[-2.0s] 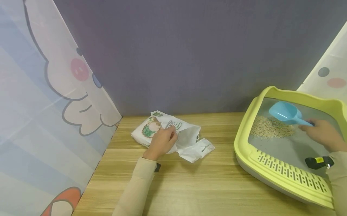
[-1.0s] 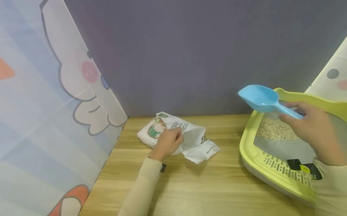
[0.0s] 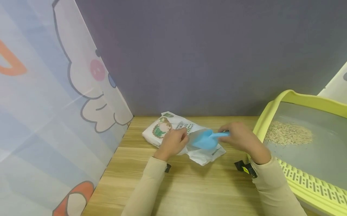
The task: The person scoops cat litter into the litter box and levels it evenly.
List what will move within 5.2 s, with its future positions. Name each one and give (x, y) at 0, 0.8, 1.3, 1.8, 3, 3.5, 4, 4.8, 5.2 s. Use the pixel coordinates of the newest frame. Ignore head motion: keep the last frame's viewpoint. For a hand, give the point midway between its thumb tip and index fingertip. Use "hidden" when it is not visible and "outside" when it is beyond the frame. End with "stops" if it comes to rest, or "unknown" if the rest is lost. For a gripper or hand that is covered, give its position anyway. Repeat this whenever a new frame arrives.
blue plastic scoop: (207, 140) (198, 141) (193, 142) (190, 141) (192, 140) stops
right hand: (219, 138) (207, 141) (198, 142) (194, 143) (199, 145) (200, 148) (200, 148) (200, 148) (203, 147)

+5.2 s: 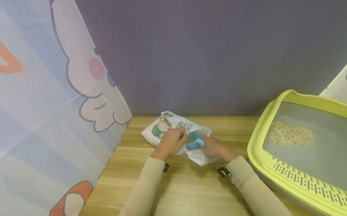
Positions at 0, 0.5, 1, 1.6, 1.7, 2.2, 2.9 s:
blue plastic scoop: (194, 141) (198, 141) (207, 139) (222, 135) (223, 133) (229, 122) hidden
right hand: (203, 147) (211, 146) (225, 146) (244, 142) (246, 141) (253, 130) unknown

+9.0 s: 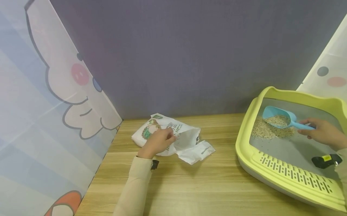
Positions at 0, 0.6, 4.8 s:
blue plastic scoop: (282, 118) (283, 117) (302, 97)
right hand: (306, 128) (307, 128) (326, 109)

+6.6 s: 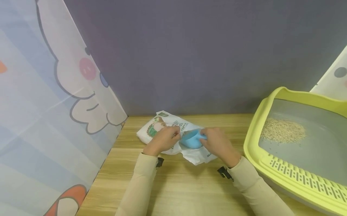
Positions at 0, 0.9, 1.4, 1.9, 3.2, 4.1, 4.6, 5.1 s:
blue plastic scoop: (193, 139) (188, 138) (188, 137) (188, 138) (189, 138) (193, 138) (197, 139) (203, 138)
right hand: (201, 139) (193, 138) (194, 139) (196, 141) (198, 143) (208, 141) (215, 141) (224, 140)

